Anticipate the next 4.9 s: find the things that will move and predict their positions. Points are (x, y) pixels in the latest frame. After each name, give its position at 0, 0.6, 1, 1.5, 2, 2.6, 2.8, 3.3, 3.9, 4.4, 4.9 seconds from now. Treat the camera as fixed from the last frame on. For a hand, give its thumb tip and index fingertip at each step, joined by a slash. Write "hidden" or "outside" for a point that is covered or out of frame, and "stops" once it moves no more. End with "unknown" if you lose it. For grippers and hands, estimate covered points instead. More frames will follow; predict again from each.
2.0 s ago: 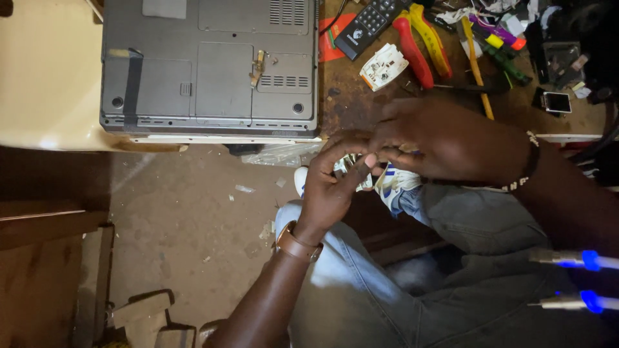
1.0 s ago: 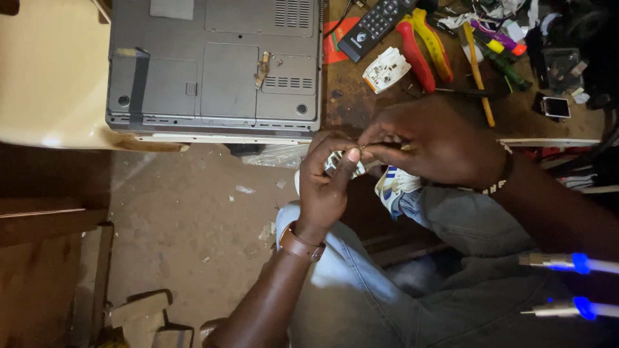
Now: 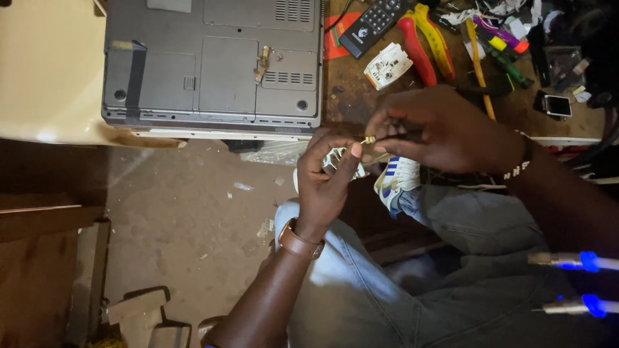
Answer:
thin metal pin with brass terminal block: (368, 141) (363, 142) (362, 149) (358, 150) (363, 148) (362, 146) (361, 133) (358, 140) (360, 145) (355, 146) (362, 142)
left hand: (356, 145)/(358, 150) (355, 143)/(361, 149) (353, 147)/(357, 150) (349, 145)/(356, 145) (355, 144)/(362, 148) (353, 146)/(363, 140) (361, 148)/(362, 138) (357, 148)/(361, 143) (358, 152)/(362, 145) (356, 151)/(359, 144) (349, 141)/(361, 161)
right hand: (374, 151)/(370, 140) (373, 150)/(383, 145) (364, 164)/(378, 148) (372, 164)/(352, 147) (370, 155)/(373, 155) (376, 150)/(383, 150) (372, 143)/(379, 144) (365, 156)/(375, 139) (363, 159)/(363, 148) (361, 158)/(373, 152) (372, 143)/(367, 144)

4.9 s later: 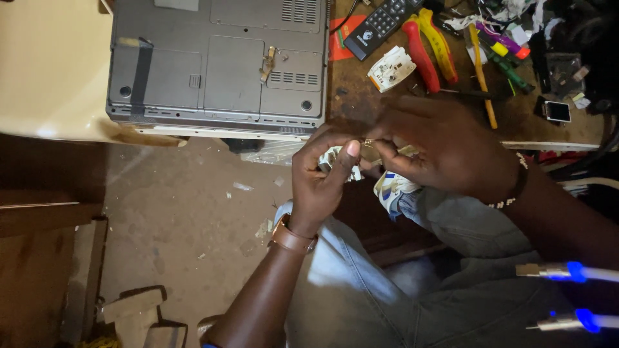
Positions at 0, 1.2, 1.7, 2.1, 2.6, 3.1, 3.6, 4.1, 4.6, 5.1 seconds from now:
white plug adapter body with exposed contacts: (340, 163) (357, 179) (363, 191) (364, 192) (364, 192) (365, 188) (357, 176) stops
left hand: (356, 141)/(366, 162) (368, 145)/(375, 155) (378, 157)/(382, 167) (378, 154)/(383, 160) (377, 154)/(382, 159) (381, 155)/(384, 157) (364, 141)/(370, 150) (356, 140)/(365, 149) (363, 145)/(368, 156) (357, 141)/(367, 152)
right hand: (378, 143)/(374, 144) (366, 97)/(374, 95) (345, 108)/(339, 100) (331, 122)/(336, 114) (339, 114)/(333, 100) (330, 124)/(326, 100) (380, 112)/(383, 114) (378, 154)/(378, 147) (375, 161)/(366, 126) (366, 149)/(382, 140)

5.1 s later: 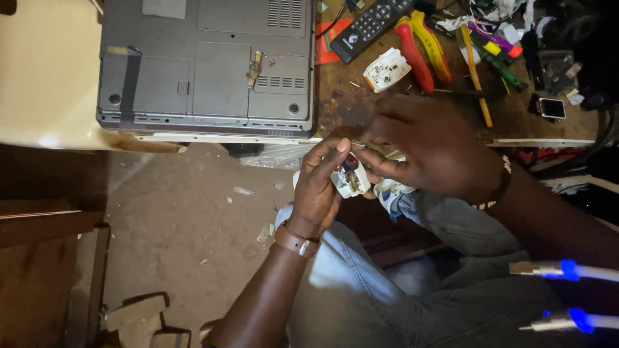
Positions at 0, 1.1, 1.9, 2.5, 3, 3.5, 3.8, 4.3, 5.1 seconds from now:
white plug adapter body with exposed contacts: (349, 176) (345, 175) (349, 146) (359, 162) (353, 165) (356, 170) (358, 162) (360, 149) (360, 143)
brass contact strip assembly: (254, 69) (254, 69) (254, 69) (254, 69) (254, 69) (251, 79) (326, 106) (379, 148) (363, 150)
thin metal pin with brass terminal block: (356, 144) (353, 143) (366, 141) (365, 119) (364, 104) stops
left hand: (347, 143)/(357, 153) (338, 140)/(348, 146) (361, 160)/(343, 121) (367, 167)/(365, 129) (353, 169)/(360, 142) (357, 169)/(357, 128) (367, 175)/(353, 129) (363, 176)/(358, 121) (372, 166)/(356, 109)
right hand: (354, 151)/(370, 141) (350, 172)/(342, 133) (367, 148)/(372, 144) (384, 94)/(388, 93) (346, 96)/(342, 84) (253, 69)/(252, 71) (330, 96)/(333, 96) (381, 152)/(384, 142) (363, 158)/(365, 149)

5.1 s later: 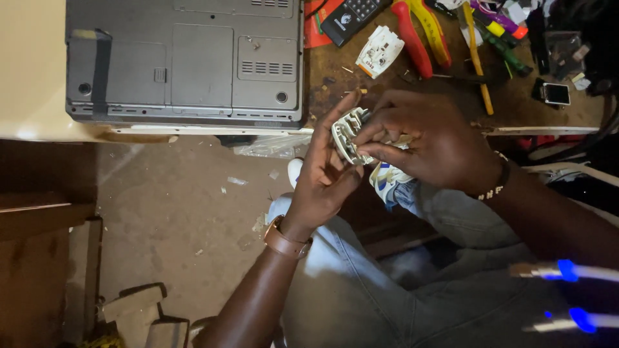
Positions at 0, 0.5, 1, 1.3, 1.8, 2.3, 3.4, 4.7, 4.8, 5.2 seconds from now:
white plug adapter body with exposed contacts: (353, 136) (351, 133) (347, 137) (340, 131) (341, 131) (352, 136) (339, 129) (323, 127) stops
brass contact strip assembly: (356, 145) (357, 142) (357, 140) (351, 141) (368, 131) (376, 149) (349, 151) (341, 139) (343, 139) (346, 139)
left hand: (365, 162)/(348, 100) (366, 160)/(345, 93) (350, 146)/(357, 122) (336, 137)/(340, 129) (362, 153)/(354, 132) (365, 155)/(372, 150) (343, 157)/(345, 144) (343, 153)/(337, 149) (342, 150)/(334, 150) (338, 146)/(343, 139)
right hand: (356, 153)/(358, 144) (361, 146)/(362, 141) (365, 145)/(364, 138) (370, 158)/(370, 126) (384, 124)/(381, 116) (373, 132)/(366, 139) (356, 156)/(363, 156) (348, 158)/(361, 155) (349, 158)/(357, 151) (356, 151)/(354, 136)

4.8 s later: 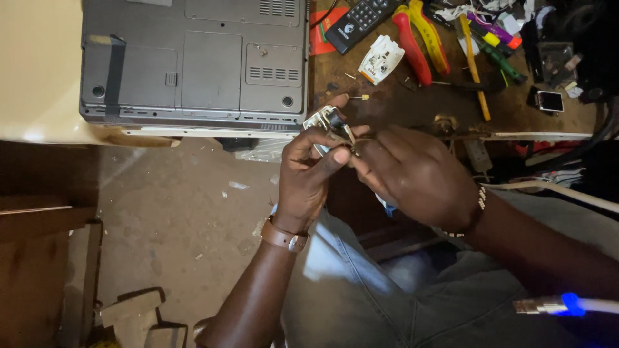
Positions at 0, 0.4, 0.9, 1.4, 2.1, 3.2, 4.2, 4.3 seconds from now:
left hand: (347, 152)/(339, 152) (343, 148)/(348, 142) (345, 169)/(356, 151) (350, 150)/(345, 145) (345, 146)/(345, 151) (351, 152)/(355, 139) (343, 163)/(356, 127) (345, 163)/(362, 137)
right hand: (354, 160)/(361, 154) (360, 153)/(359, 139) (363, 166)/(366, 166) (359, 153)/(363, 150) (356, 154)/(364, 153) (350, 162)/(350, 151) (362, 162)/(356, 168) (361, 166)/(347, 156)

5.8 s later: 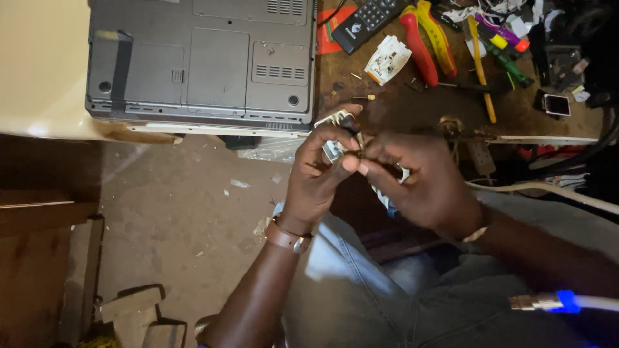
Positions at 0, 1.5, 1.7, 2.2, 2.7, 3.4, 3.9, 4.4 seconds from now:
white plug adapter body with exposed contacts: (337, 134) (332, 137) (335, 138) (340, 138) (339, 139) (345, 139) (356, 151) (346, 141)
brass contact strip assembly: (360, 146) (359, 141) (363, 136) (363, 148) (355, 141) (361, 137) (373, 126) (403, 132)
left hand: (357, 156)/(354, 149) (356, 145)/(356, 147) (356, 146)/(364, 143) (358, 158)/(375, 133) (359, 150)/(363, 155) (359, 146)/(368, 154) (389, 170)/(382, 165) (354, 142)/(373, 158)
right hand: (356, 164)/(361, 176) (372, 151)/(372, 149) (377, 151)/(359, 136) (380, 160)/(351, 162) (368, 154)/(361, 152) (375, 143)/(375, 149) (383, 131)/(377, 115) (399, 149)/(392, 141)

